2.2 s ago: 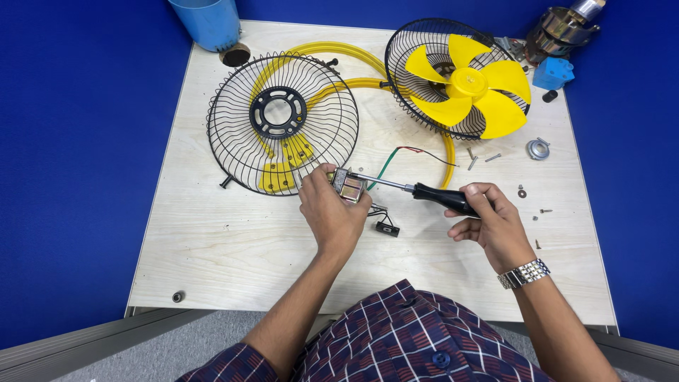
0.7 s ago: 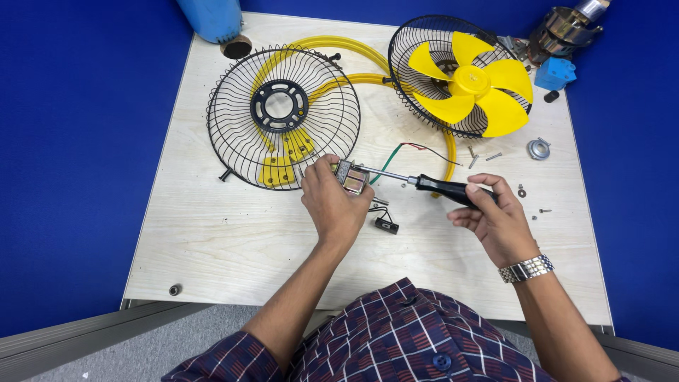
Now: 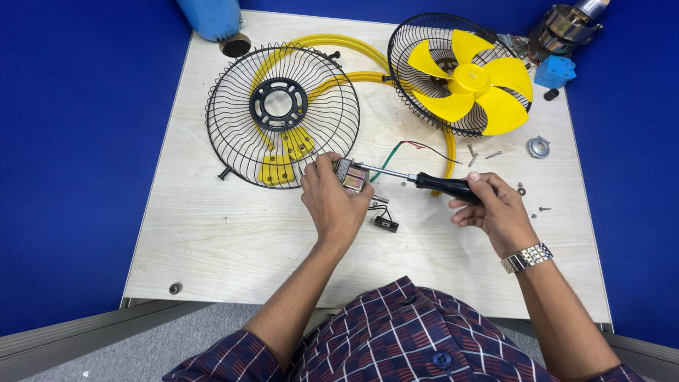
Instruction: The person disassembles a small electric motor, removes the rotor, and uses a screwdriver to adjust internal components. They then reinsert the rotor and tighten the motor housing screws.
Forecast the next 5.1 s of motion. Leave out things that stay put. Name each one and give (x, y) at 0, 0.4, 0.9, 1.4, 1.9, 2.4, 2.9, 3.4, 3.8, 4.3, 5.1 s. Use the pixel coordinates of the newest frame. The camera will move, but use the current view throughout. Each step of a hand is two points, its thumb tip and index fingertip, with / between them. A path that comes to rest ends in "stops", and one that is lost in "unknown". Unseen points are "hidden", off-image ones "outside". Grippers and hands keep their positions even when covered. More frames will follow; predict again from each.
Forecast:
small metal electric motor with wires: (348, 176) (347, 177) (347, 176) (348, 177) (349, 177) (336, 171) (326, 181) (329, 181) stops
black-handled screwdriver: (428, 181) (427, 186) (427, 186) (428, 184) (428, 185) (420, 171) (407, 187) stops
left hand: (368, 189)/(336, 159) (369, 189)/(338, 159) (369, 189)/(338, 159) (369, 190)/(339, 160) (369, 191)/(337, 161) (360, 181)/(326, 158) (348, 191)/(314, 163) (350, 193)/(317, 163) (351, 195)/(321, 164) stops
right hand: (472, 176)/(462, 185) (474, 186)/(460, 195) (474, 184)/(468, 187) (471, 195)/(477, 181) (471, 194)/(470, 194) (473, 185)/(477, 173) (451, 204)/(450, 194) (448, 199)/(444, 193) (445, 203)/(444, 205) (445, 208)/(445, 205) (447, 201)/(443, 203)

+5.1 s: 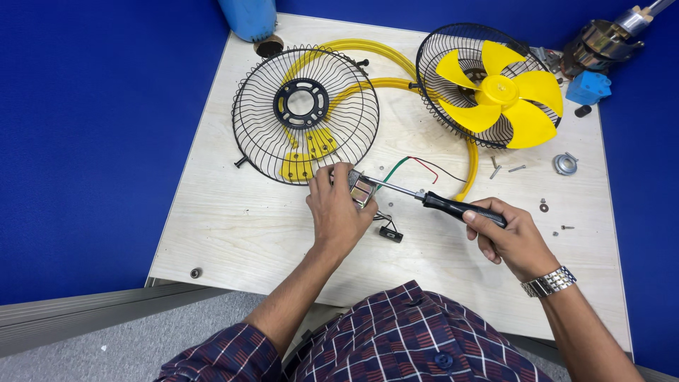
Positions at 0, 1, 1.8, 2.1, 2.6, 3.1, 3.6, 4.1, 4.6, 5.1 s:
small metal electric motor with wires: (355, 188) (357, 186) (359, 188) (360, 189) (362, 191) (351, 192) (354, 175) (387, 181) (407, 175) (401, 179)
black-handled screwdriver: (435, 201) (434, 209) (436, 212) (438, 213) (432, 224) (445, 211) (459, 209) (449, 198) (452, 209) (452, 209)
left hand: (371, 205)/(349, 168) (373, 203)/(353, 168) (374, 206)/(355, 169) (372, 209)/(357, 169) (373, 210)/(358, 170) (375, 212)/(328, 167) (374, 196)/(329, 156) (398, 193)/(376, 168) (423, 189)/(395, 127) (405, 209)/(389, 155)
right hand: (470, 216)/(466, 218) (450, 231)/(448, 218) (436, 229)/(445, 221) (444, 228)/(439, 228) (442, 233)/(434, 247) (450, 227)/(442, 238) (457, 229)/(471, 220) (416, 225)/(442, 178) (399, 191)/(411, 170) (395, 181)/(406, 172)

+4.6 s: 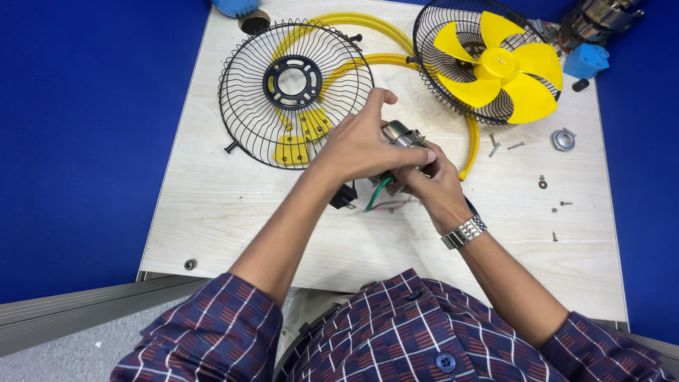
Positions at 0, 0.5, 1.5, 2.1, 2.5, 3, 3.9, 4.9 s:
small metal electric motor with wires: (403, 151) (397, 155) (379, 133) (399, 167) (399, 165) (402, 167) (410, 168) (411, 171)
long silver bolt: (494, 150) (494, 150) (494, 150) (494, 150) (500, 149) (505, 160) (420, 120) (442, 139)
left hand: (421, 164)/(390, 100) (401, 186)/(385, 130) (387, 163)/(362, 119) (400, 194)/(391, 150) (402, 191)/(389, 147) (406, 195)/(399, 147) (415, 143)/(410, 136) (402, 139)/(398, 137)
right hand: (395, 168)/(407, 147) (391, 158)/(402, 148) (431, 203)/(430, 195) (483, 157)/(477, 152) (496, 152)/(512, 151) (510, 155)/(503, 162) (425, 116)/(418, 121) (449, 137)/(449, 125)

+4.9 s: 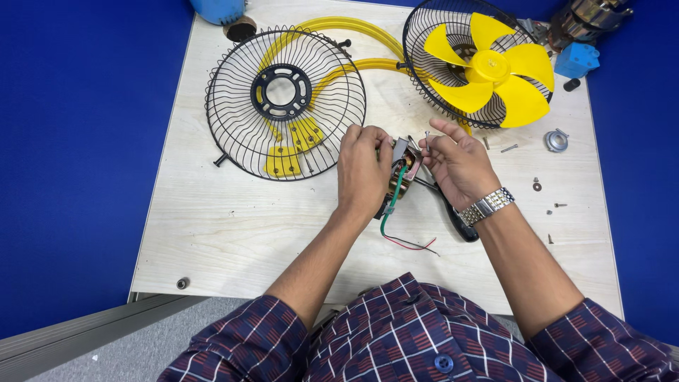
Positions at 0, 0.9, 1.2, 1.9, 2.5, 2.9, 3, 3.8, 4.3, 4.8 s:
small metal electric motor with wires: (398, 173) (396, 175) (395, 175) (396, 179) (395, 184) (395, 186) (397, 188) (401, 195) stops
long silver bolt: (426, 141) (418, 151) (419, 158) (419, 161) (413, 160) (410, 158) (409, 163) (408, 168) stops
left hand: (388, 142)/(384, 140) (400, 139)/(391, 147) (399, 139)/(392, 146) (400, 146)/(392, 152) (401, 161)/(392, 158) (400, 167)/(390, 157) (400, 170)/(389, 162) (405, 176)/(388, 169) (405, 171)/(390, 167) (403, 171)/(389, 168)
right hand: (433, 139)/(433, 127) (428, 158)/(431, 150) (430, 164)/(430, 158) (431, 164)/(428, 160) (421, 166)/(424, 167) (419, 165)/(419, 165) (419, 166)/(419, 166) (413, 170)/(422, 175) (418, 172)/(419, 172) (421, 173)/(421, 171)

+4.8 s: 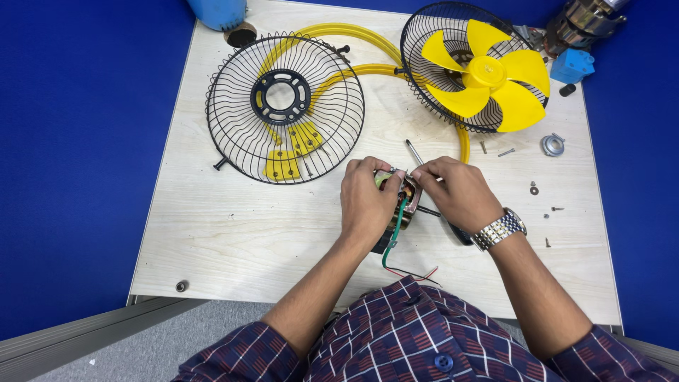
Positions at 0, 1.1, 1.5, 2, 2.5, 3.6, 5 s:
small metal electric motor with wires: (398, 198) (388, 180) (367, 164) stops
black-handled screwdriver: (436, 191) (441, 187) (443, 183) (448, 183) (447, 182) (449, 182) (442, 186)
long silver bolt: (405, 174) (395, 165) (376, 148) stops
left hand: (401, 175)/(387, 172) (409, 187)/(377, 157) (387, 170)/(356, 140) stops
right hand: (420, 177)/(419, 175) (450, 207)/(461, 189) (467, 204)/(474, 191) (480, 203)/(480, 190) (478, 203)/(478, 191) (482, 200)/(479, 190) (486, 188)/(480, 209)

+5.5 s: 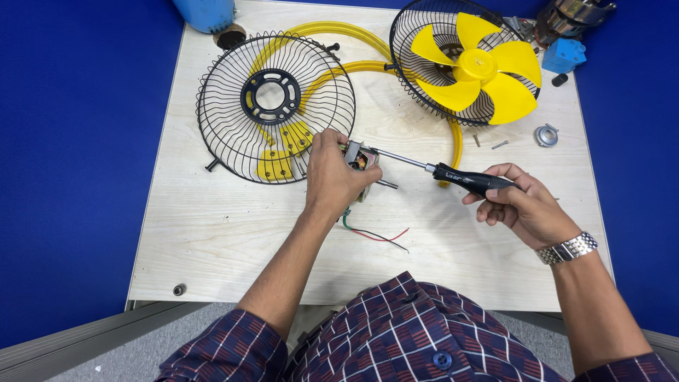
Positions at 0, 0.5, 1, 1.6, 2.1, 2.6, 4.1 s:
small metal electric motor with wires: (359, 166) (358, 165) (359, 166) (358, 165) (353, 168) (348, 180) (352, 182)
left hand: (377, 170)/(344, 142) (377, 170)/(344, 142) (377, 169)/(343, 143) (375, 169)/(343, 143) (373, 169)/(341, 145) (344, 151)/(343, 151) (350, 151)/(347, 153)
right hand: (492, 192)/(486, 177) (487, 181)/(481, 173) (494, 168)/(483, 172) (500, 167)/(484, 188) (489, 181)/(488, 166) (489, 182)/(486, 169) (497, 171)/(489, 176)

